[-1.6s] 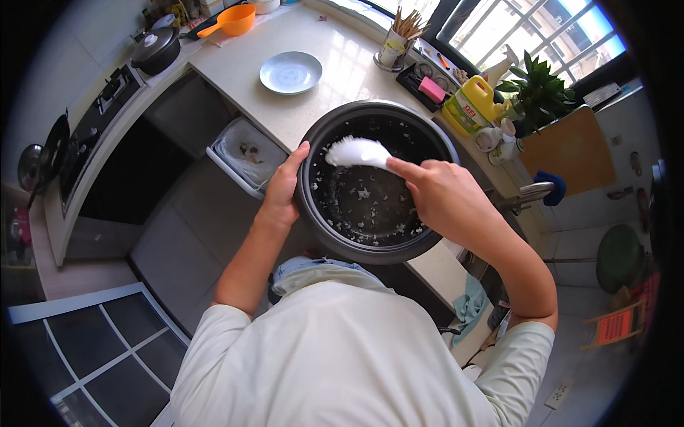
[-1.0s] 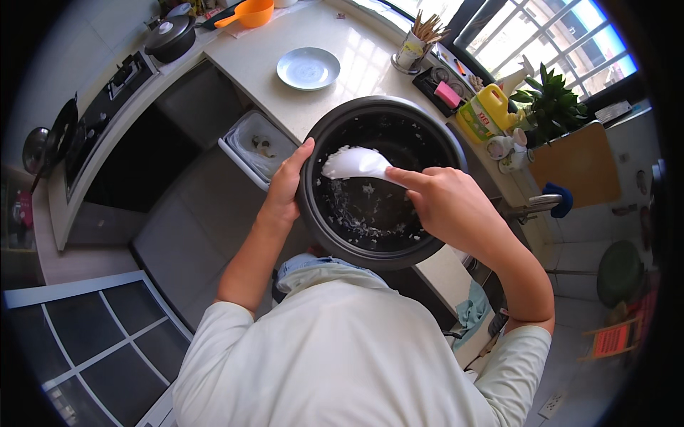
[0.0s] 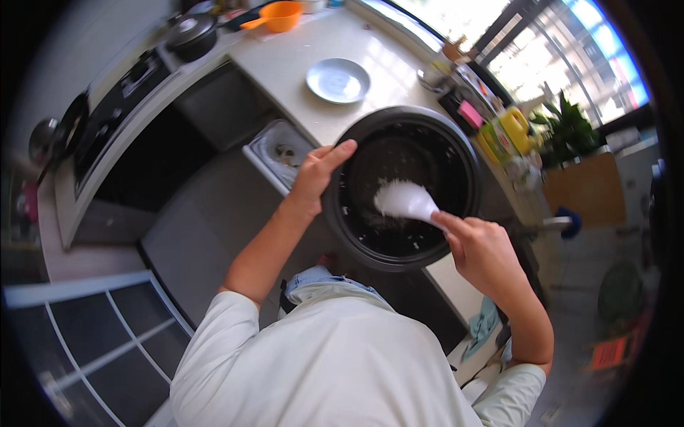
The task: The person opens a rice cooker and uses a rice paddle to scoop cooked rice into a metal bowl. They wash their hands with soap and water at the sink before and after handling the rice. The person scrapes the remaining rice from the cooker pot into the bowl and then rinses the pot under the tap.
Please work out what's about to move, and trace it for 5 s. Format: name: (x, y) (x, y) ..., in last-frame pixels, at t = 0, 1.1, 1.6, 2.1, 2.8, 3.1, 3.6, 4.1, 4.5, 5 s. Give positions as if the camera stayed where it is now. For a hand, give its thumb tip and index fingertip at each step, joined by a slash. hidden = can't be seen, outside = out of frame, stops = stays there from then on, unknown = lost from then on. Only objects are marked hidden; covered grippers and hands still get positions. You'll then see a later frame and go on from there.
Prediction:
black-lined rice cooker inner pot: (402, 189) (457, 389) outside outside outside outside outside outside outside outside
white plastic rice paddle: (413, 203) (444, 384) outside outside outside outside outside outside outside outside
left hand: (350, 145)/(362, 152) (472, 358)/(471, 356) (464, 407)/(460, 405) outside outside outside outside outside outside outside
right hand: (453, 241)/(439, 219) (438, 411)/(450, 396) outside outside outside outside outside outside outside outside

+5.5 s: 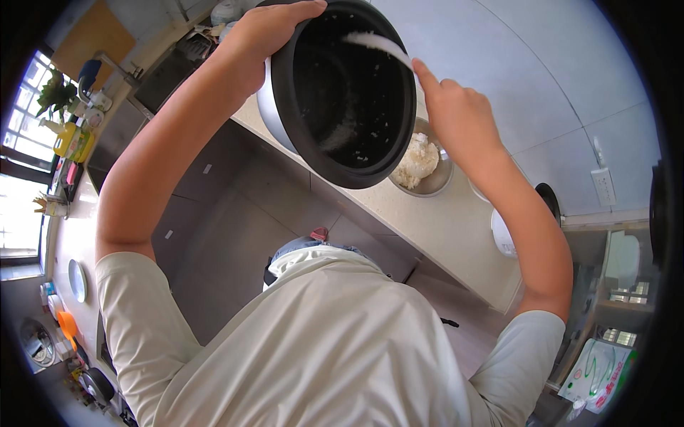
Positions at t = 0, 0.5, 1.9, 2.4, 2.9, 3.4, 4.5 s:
black-lined rice cooker inner pot: (338, 94) (336, 89) (367, 105) (398, 102) (401, 84) (415, 83) (425, 90)
white plastic rice paddle: (382, 45) (374, 99) (414, 156) (447, 148) (463, 121) (449, 126) (428, 130)
left hand: (318, 4)/(328, 24) (313, 4)/(324, 24) (355, 30)/(358, 50) (398, 32)/(399, 49) (407, 29)/(404, 45) (419, 31)/(413, 48) (392, 46)/(391, 61)
right hand: (437, 105)/(417, 68) (431, 131)/(416, 99) (481, 178)/(463, 158) (500, 169)/(486, 152) (510, 141)/(490, 123) (497, 148)/(475, 130) (463, 165)/(450, 145)

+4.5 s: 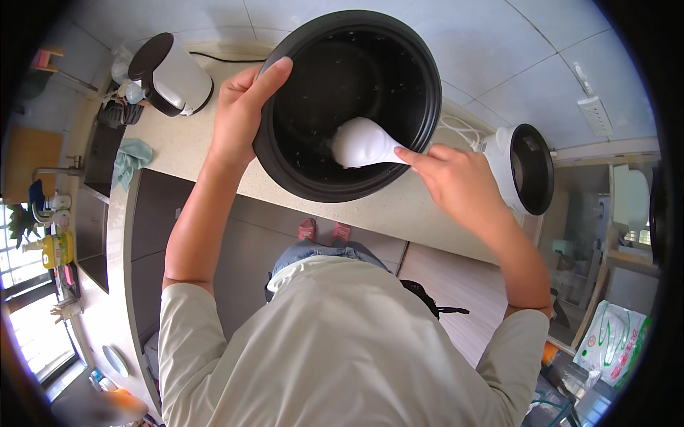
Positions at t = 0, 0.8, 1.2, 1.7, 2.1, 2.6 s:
black-lined rice cooker inner pot: (347, 106) (360, 116) (372, 125) (379, 131) (391, 126) (382, 118)
white plastic rice paddle: (370, 144) (362, 123) (365, 142) (379, 159) (387, 158) (379, 159)
left hand: (284, 64)/(290, 84) (317, 109)/(293, 127) (338, 132)/(309, 143) (353, 158)/(326, 163) (364, 164)/(339, 171) (358, 143)/(334, 162)
right hand: (423, 174)/(401, 155) (397, 147)/(386, 136) (398, 161)/(386, 151) (409, 172)/(395, 162) (414, 177)/(404, 168) (417, 178)/(407, 166)

